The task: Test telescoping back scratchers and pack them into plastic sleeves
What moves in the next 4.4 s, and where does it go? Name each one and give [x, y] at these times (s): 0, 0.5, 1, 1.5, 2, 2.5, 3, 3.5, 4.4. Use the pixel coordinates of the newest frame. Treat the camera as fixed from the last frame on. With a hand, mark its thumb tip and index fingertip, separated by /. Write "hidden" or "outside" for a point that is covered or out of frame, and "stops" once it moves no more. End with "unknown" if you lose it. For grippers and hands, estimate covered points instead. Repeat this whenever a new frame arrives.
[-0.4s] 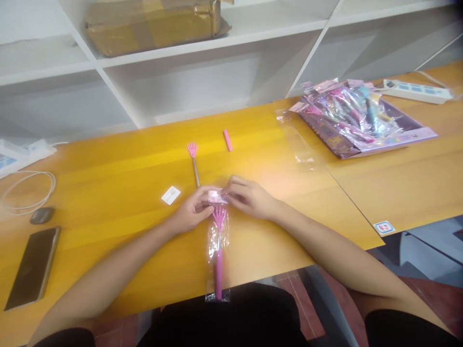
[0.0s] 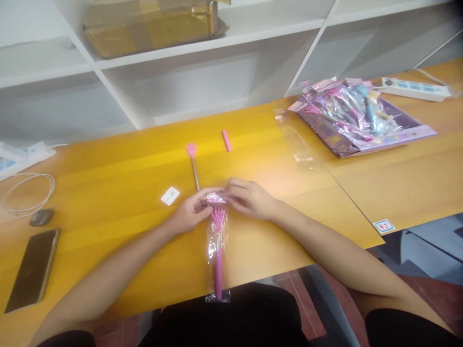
pink back scratcher in clear plastic sleeve: [218, 246] [220, 246] [218, 251] [217, 252] [217, 251] [215, 251] [215, 250] [215, 246] [294, 151]
left hand: [214, 209]/[222, 190] [212, 207]/[221, 206] [216, 204]/[217, 199] [217, 204]/[216, 201] [216, 203]/[216, 198] [214, 206]/[214, 201] [210, 206]/[214, 200] [209, 197]/[212, 192] [199, 196]/[203, 186]
right hand: [226, 199]/[219, 200] [220, 194]/[224, 185] [214, 203]/[226, 204] [215, 205]/[226, 206] [218, 205]/[224, 206] [218, 206]/[224, 207] [224, 206]/[225, 205] [223, 205]/[228, 208] [290, 171]/[293, 175]

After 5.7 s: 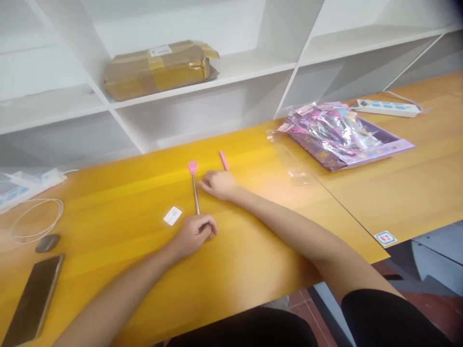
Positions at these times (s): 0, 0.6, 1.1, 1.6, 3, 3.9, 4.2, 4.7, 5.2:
telescoping metal back scratcher with pink claw: [195, 189] [197, 184] [215, 164] [201, 202] [246, 179] [247, 183] [249, 184] [249, 185] [244, 188]
pink handle grip: [224, 160] [224, 160] [222, 160] [202, 199] [204, 208] [209, 213] [208, 213] [205, 215] [203, 214]
left hand: [208, 227]/[214, 233] [209, 229]/[215, 236] [210, 230]/[216, 238] [203, 208]/[206, 216] [207, 211]/[212, 214] [212, 215]/[218, 212] [213, 216]/[217, 210] [209, 216]/[211, 206] [208, 214]/[210, 207]
right hand: [200, 179]/[207, 182] [201, 193]/[204, 189] [222, 166]/[227, 166] [201, 205]/[210, 218] [238, 175]/[234, 182] [244, 173]/[234, 187] [244, 175]/[236, 190] [239, 181]/[231, 197] [259, 161]/[242, 173]

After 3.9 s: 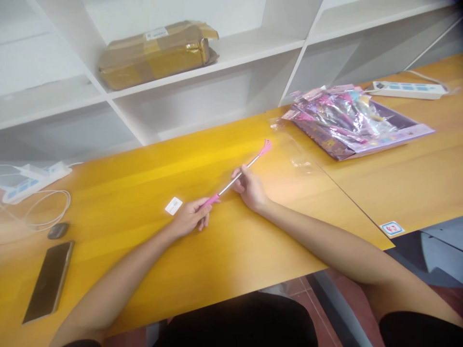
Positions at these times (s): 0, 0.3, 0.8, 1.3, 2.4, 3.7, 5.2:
telescoping metal back scratcher with pink claw: [244, 171] [246, 171] [247, 172] [243, 175] [227, 191] [221, 203] [219, 211]
pink handle grip: [208, 202] [207, 203] [205, 205] [202, 204] [194, 208] [199, 212] [202, 216]
left hand: [212, 205]/[218, 202] [212, 205]/[217, 200] [209, 205]/[211, 196] [208, 204]/[210, 197] [186, 200]/[191, 207] [191, 208]/[196, 212] [196, 213]/[200, 218]
right hand: [243, 162]/[233, 177] [244, 164]/[235, 180] [238, 170]/[230, 186] [259, 149]/[242, 162] [243, 162]/[243, 174] [226, 184]/[227, 196] [220, 192]/[221, 203]

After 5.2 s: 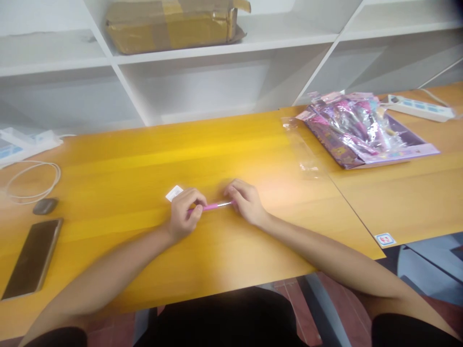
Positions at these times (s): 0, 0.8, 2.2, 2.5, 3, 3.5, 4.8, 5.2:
telescoping metal back scratcher with pink claw: [225, 204] [226, 189] [215, 194] [212, 163] [214, 151] [211, 149] [233, 163] [225, 192]
pink handle grip: [208, 207] [206, 197] [165, 194] [120, 163] [114, 155] [109, 148] [181, 168] [212, 191]
left hand: [201, 203]/[205, 209] [213, 199]/[213, 192] [196, 190]/[193, 197] [159, 155]/[153, 170] [124, 145]/[118, 159] [108, 145]/[105, 147] [185, 170]/[187, 168] [210, 192]/[209, 192]
right hand: [228, 185]/[227, 197] [232, 182]/[233, 181] [225, 192]/[232, 194] [262, 159]/[263, 143] [301, 146]/[298, 136] [305, 149]/[299, 143] [276, 154]/[278, 161] [232, 193]/[233, 195]

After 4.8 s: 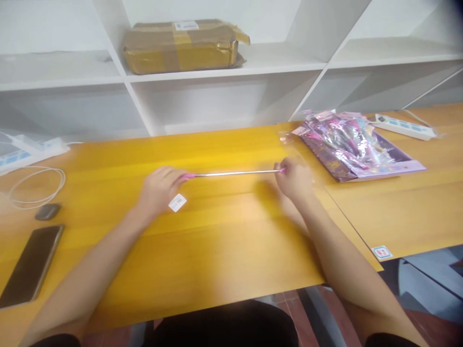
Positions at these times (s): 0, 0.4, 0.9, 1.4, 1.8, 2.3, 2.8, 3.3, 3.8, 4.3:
telescoping metal back scratcher with pink claw: [235, 173] [226, 201] [227, 202] [225, 201] [218, 212] [217, 212] [215, 204] [213, 163] [222, 160] [220, 157]
pink handle grip: [185, 176] [215, 200] [214, 202] [213, 201] [174, 207] [172, 209] [170, 198] [158, 184] [145, 170] [133, 155]
left hand: [189, 179]/[191, 177] [213, 200]/[211, 200] [213, 204]/[207, 205] [213, 205]/[207, 206] [205, 212]/[204, 218] [205, 213]/[203, 217] [200, 204]/[199, 208] [146, 166]/[146, 173] [142, 162]/[142, 169] [133, 157]/[132, 161]
right hand: [275, 166]/[277, 172] [234, 202]/[234, 204] [233, 201]/[235, 204] [232, 201]/[234, 205] [225, 213]/[227, 212] [224, 211]/[225, 209] [227, 205]/[228, 206] [280, 164]/[273, 164] [301, 162]/[290, 157] [301, 163]/[296, 157]

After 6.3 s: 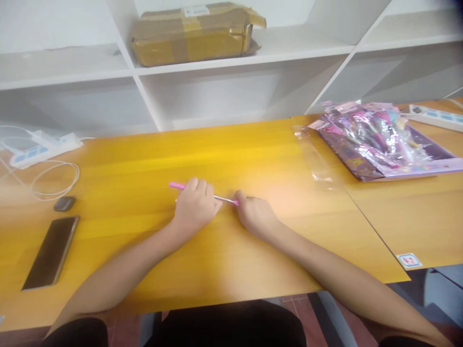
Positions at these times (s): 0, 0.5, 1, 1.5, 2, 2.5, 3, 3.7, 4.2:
telescoping metal back scratcher with pink claw: [224, 200] [227, 194] [234, 196] [231, 202] [225, 203] [226, 201] [223, 204] [208, 153] [206, 152]
pink handle grip: [178, 186] [186, 191] [190, 195] [193, 194] [189, 190] [190, 187] [182, 195] [148, 167] [126, 149]
left hand: [208, 194]/[207, 199] [209, 197]/[211, 204] [216, 202]/[226, 196] [216, 204]/[224, 203] [212, 202]/[219, 202] [213, 200]/[214, 202] [211, 202]/[211, 207] [125, 156]/[121, 160] [128, 151]/[125, 154]
right hand: [237, 202]/[238, 202] [242, 194]/[246, 196] [246, 192]/[249, 196] [236, 201]/[239, 203] [229, 207]/[233, 208] [229, 204]/[231, 206] [226, 207]/[228, 208] [291, 156]/[288, 158] [285, 157]/[284, 157]

